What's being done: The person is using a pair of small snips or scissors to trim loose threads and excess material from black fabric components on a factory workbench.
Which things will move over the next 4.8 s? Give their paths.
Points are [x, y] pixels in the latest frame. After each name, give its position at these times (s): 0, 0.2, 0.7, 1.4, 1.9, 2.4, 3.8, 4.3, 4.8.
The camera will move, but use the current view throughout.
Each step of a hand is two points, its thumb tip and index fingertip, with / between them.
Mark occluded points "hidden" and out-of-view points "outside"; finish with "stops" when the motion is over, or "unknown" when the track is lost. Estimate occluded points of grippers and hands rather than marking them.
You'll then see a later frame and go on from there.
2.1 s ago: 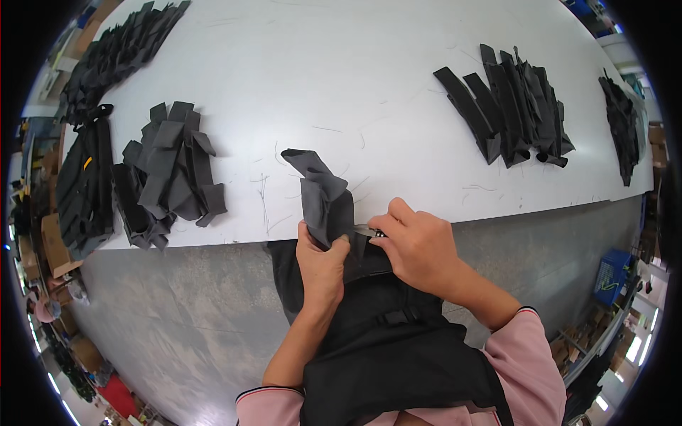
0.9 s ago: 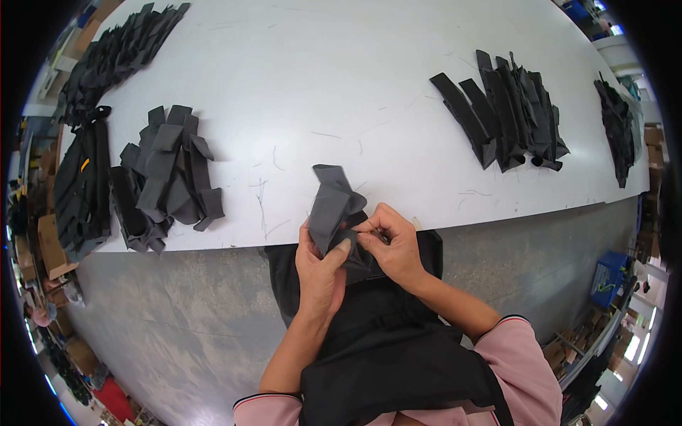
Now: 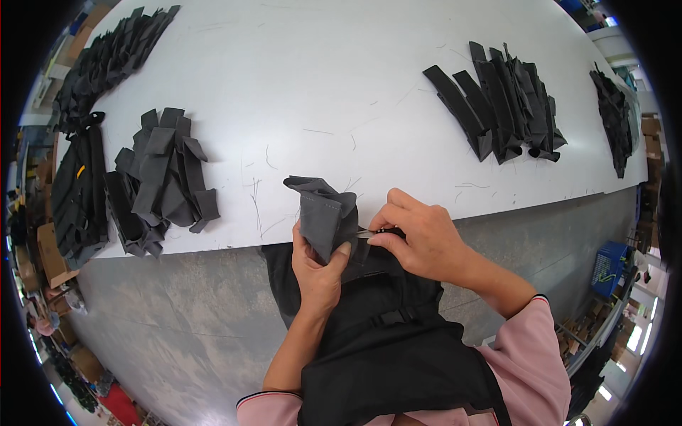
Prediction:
dark gray fabric strap: [328, 222] [326, 222] [293, 211] [296, 216] [295, 209] [295, 212] [303, 215] [301, 223] [308, 228]
thread snips with orange cord: [380, 232] [376, 233] [350, 256] [339, 271] [348, 253] [334, 247] [360, 245] [357, 250] [335, 273]
left hand: [348, 246]/[318, 213] [347, 245]/[317, 213] [268, 214]/[303, 190] [260, 215]/[302, 189] [265, 220]/[306, 195] [274, 225]/[310, 201] [283, 226]/[305, 208] [295, 228]/[309, 231] [313, 237]/[321, 244]
right hand: [378, 241]/[382, 229] [376, 238]/[377, 228] [337, 255]/[335, 250] [342, 276]/[337, 262] [349, 259]/[350, 243] [336, 253]/[333, 237] [355, 252]/[359, 236] [352, 259]/[354, 241] [333, 278]/[331, 264]

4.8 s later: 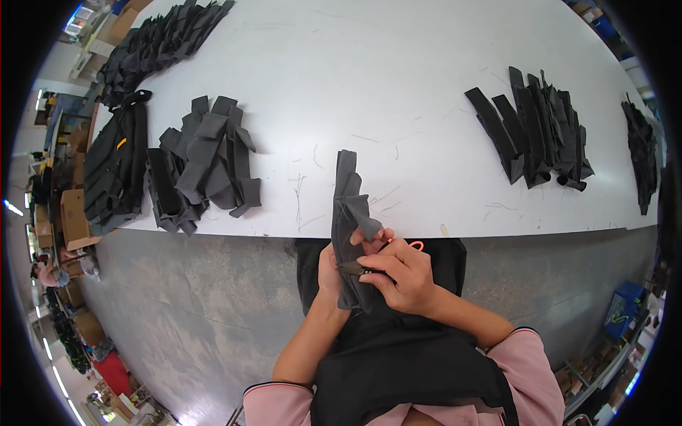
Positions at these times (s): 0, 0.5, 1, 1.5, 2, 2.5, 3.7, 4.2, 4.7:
dark gray fabric strap: [346, 226] [336, 218] [350, 228] [357, 235] [364, 239] [369, 241] [361, 255] [360, 213] [361, 212]
thread snips with orange cord: [365, 271] [381, 261] [415, 245] [395, 225] [394, 232] [396, 219] [406, 196] [415, 212] [414, 201]
left hand: [349, 235]/[357, 242] [332, 229]/[358, 225] [335, 225]/[362, 217] [358, 235]/[371, 236] [375, 244]/[375, 233] [381, 248]/[376, 226] [353, 226]/[378, 198] [373, 234]/[362, 204] [373, 232]/[363, 206]
right hand: [363, 276]/[364, 261] [371, 269]/[375, 249] [406, 253]/[412, 231] [397, 232]/[397, 214] [397, 237]/[396, 218] [394, 223]/[394, 205] [404, 203]/[402, 192] [411, 215]/[415, 201] [410, 205]/[411, 189]

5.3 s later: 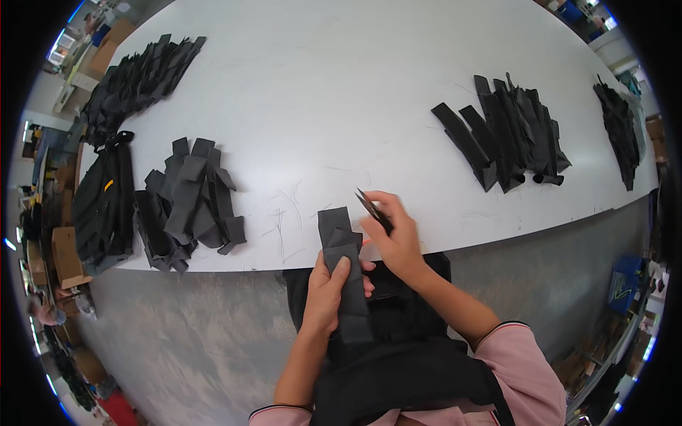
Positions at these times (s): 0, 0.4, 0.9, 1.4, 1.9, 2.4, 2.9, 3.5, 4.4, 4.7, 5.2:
thread snips with orange cord: [375, 213] [373, 255] [369, 257] [364, 261] [374, 259] [372, 281] [387, 249] [375, 243] [363, 245] stops
left hand: [348, 257]/[350, 249] [359, 265]/[351, 252] [358, 270]/[336, 237] [363, 272]/[337, 233] [364, 276]/[348, 240] [350, 261]/[343, 249] [348, 268]/[345, 252] [352, 268]/[348, 253] [362, 277]/[349, 247] stops
right hand: [357, 225]/[360, 213] [374, 260]/[373, 245] [371, 262]/[367, 246] [366, 264]/[359, 249] [373, 263]/[374, 249] [366, 276]/[358, 266] [381, 252]/[384, 236] [376, 247]/[378, 234] [374, 255]/[362, 237] stops

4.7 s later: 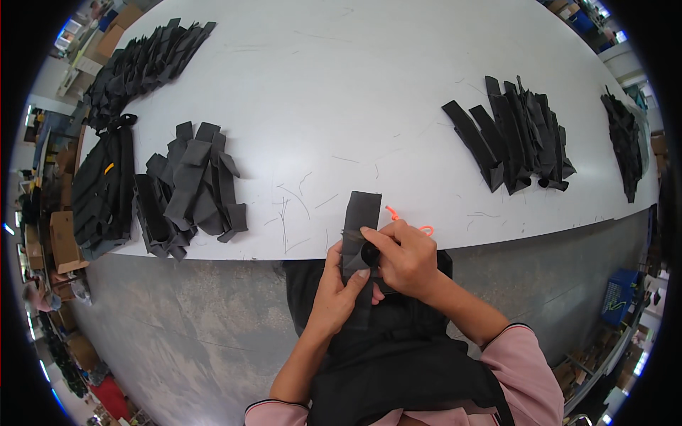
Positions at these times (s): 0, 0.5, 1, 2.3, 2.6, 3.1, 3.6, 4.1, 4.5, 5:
dark gray fabric strap: [358, 258] [358, 257] [356, 254] [329, 243] [330, 242] [331, 242] [334, 243] [345, 253] [349, 260] [356, 259]
thread snips with orange cord: [370, 237] [370, 236] [374, 232] [363, 261] [366, 259] [369, 264] [364, 263] [367, 264] [362, 267] [369, 268]
left hand: [367, 270]/[357, 241] [366, 268]/[358, 239] [361, 262]/[358, 241] [334, 253]/[331, 231] [330, 253]/[329, 229] [333, 251]/[334, 233] [334, 251]/[330, 232] [342, 264]/[346, 249] [353, 274]/[357, 262] [359, 276]/[362, 262]
right hand: [381, 247]/[370, 229] [382, 247]/[372, 230] [378, 236]/[374, 223] [370, 269]/[367, 252] [372, 267]/[370, 251] [376, 272]/[373, 256] [371, 271]/[369, 255] [372, 270]/[369, 256] [367, 274]/[361, 261] [375, 271]/[368, 258]

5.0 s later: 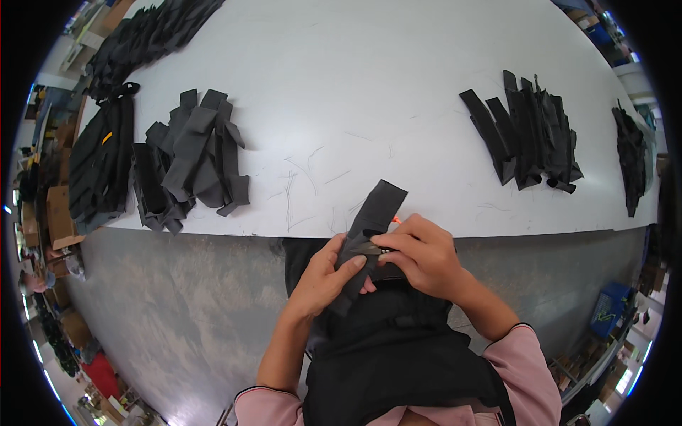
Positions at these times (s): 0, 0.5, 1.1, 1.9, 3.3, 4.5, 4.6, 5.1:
dark gray fabric strap: [363, 241] [326, 214] [311, 210] [303, 211] [327, 205] [333, 206] [329, 201] [336, 205]
thread snips with orange cord: [378, 250] [384, 260] [371, 264] [374, 264] [368, 275] [370, 281] [371, 288] [372, 277]
left hand: [366, 258]/[369, 244] [321, 213]/[327, 207] [298, 202]/[307, 194] [289, 203]/[302, 194] [310, 201]/[333, 196] [317, 196]/[350, 198] [310, 192]/[345, 193] [322, 195]/[343, 192]
right hand: [384, 254]/[379, 239] [390, 266]/[384, 251] [377, 272]/[371, 255] [381, 271]/[376, 256] [378, 281]/[370, 266] [385, 278]/[369, 274] [383, 293]/[369, 286] [381, 279]/[369, 268]

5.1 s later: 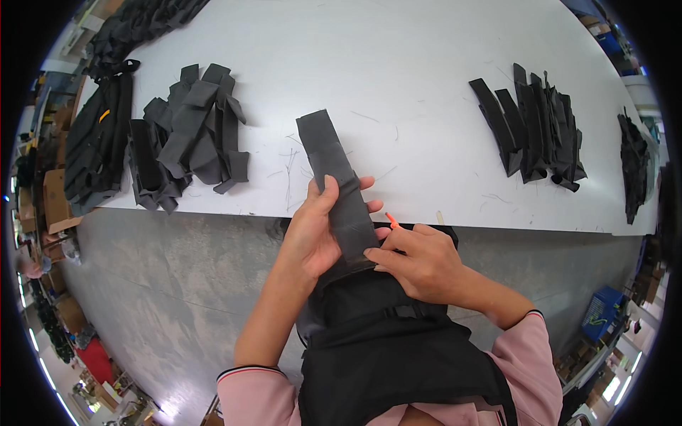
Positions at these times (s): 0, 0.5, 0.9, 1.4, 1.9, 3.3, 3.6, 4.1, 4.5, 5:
dark gray fabric strap: [340, 184] [342, 183] [338, 178] [308, 175] [298, 167] [342, 163] [331, 154] [326, 156] [328, 157] [333, 157]
thread snips with orange cord: [375, 262] [376, 262] [380, 261] [377, 244] [383, 235] [383, 264] [401, 266] [392, 241] stops
left hand: [326, 173]/[348, 171] [330, 171]/[345, 172] [324, 165]/[342, 169] [289, 170]/[308, 163] [274, 164]/[297, 150] [330, 158]/[346, 157] [312, 150]/[330, 145] [315, 155]/[328, 150] [314, 155]/[326, 148] [324, 156]/[332, 148]
right hand: [383, 264]/[372, 252] [395, 267]/[376, 254] [389, 269]/[381, 252] [384, 253]/[387, 234] [382, 240]/[387, 224] [387, 248]/[376, 243] [399, 265]/[396, 253] [397, 250]/[395, 232] [403, 245]/[398, 236] [401, 248]/[399, 239]

